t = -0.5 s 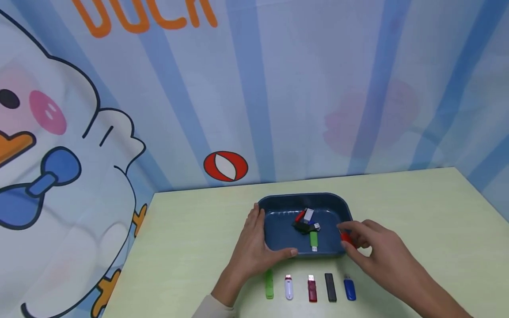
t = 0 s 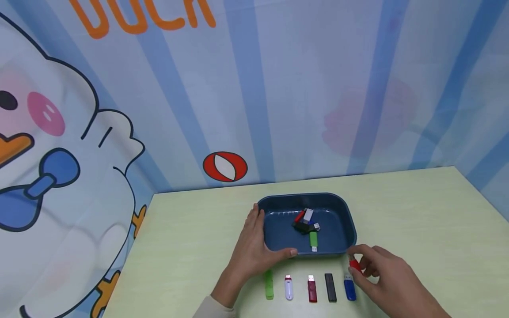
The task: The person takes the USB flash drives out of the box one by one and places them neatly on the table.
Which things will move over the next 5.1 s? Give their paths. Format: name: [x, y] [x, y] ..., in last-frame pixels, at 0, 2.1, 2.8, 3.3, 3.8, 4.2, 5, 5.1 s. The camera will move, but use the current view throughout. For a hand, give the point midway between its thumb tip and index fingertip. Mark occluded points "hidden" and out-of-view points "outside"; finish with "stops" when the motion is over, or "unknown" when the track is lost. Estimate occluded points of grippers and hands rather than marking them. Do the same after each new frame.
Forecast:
red USB flash drive: [355, 265] hidden hidden hidden hidden [355, 314] stops

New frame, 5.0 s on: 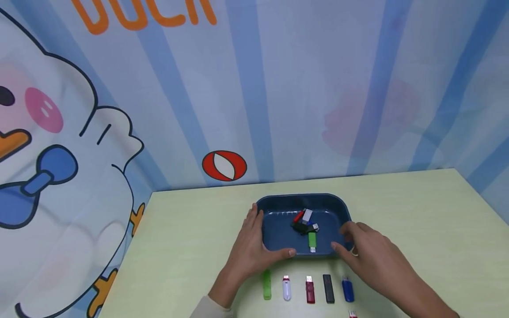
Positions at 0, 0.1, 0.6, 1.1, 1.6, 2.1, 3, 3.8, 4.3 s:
green USB flash drive: [313, 241] [313, 241] [313, 241] [312, 241] [311, 241] [311, 239] [310, 235] [315, 228] [320, 227]
right hand: [327, 236] [324, 234] [311, 227] [306, 230] [306, 232] [304, 231] [304, 230] [309, 221] [312, 222]

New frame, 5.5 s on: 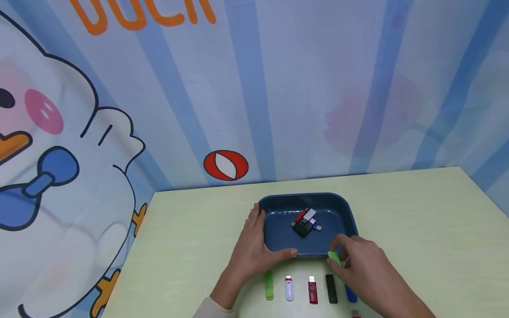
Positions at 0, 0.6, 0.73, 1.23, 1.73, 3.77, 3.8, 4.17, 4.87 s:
green USB flash drive: [334, 257] [340, 274] [339, 279] [338, 294] [338, 309] [335, 316] stops
right hand: [322, 251] [326, 267] [326, 272] [324, 284] [326, 297] unknown

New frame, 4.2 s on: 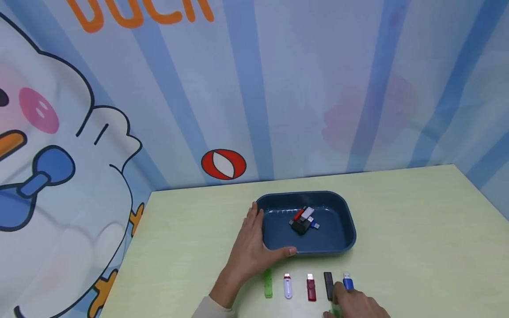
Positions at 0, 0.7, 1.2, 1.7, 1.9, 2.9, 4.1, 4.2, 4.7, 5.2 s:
right hand: [323, 301] [321, 273] [325, 249] [316, 231] [310, 225] [291, 219] [289, 223] stops

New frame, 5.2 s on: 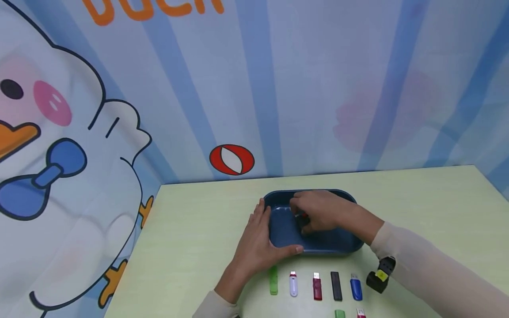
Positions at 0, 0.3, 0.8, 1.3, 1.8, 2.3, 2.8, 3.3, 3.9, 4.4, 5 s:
black USB flash drive: [303, 221] [305, 223] [308, 223] [311, 225] [311, 230] [312, 236] [316, 245] [318, 254] [319, 275] [321, 286] [318, 302]
right hand: [294, 219] [295, 221] [300, 220] [303, 221] [304, 226] [304, 232] [305, 240] [308, 249] [308, 268] [309, 278] [306, 294]

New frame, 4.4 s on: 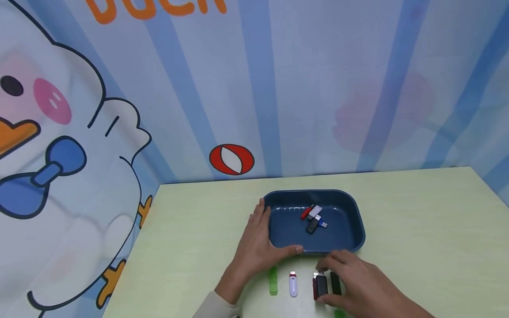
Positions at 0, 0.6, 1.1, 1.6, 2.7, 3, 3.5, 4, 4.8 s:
black USB flash drive: [322, 285] [319, 302] [317, 311] [320, 316] stops
right hand: [310, 278] [307, 294] [308, 303] [308, 309] [307, 311] [308, 310] [307, 310] [305, 306] [313, 253]

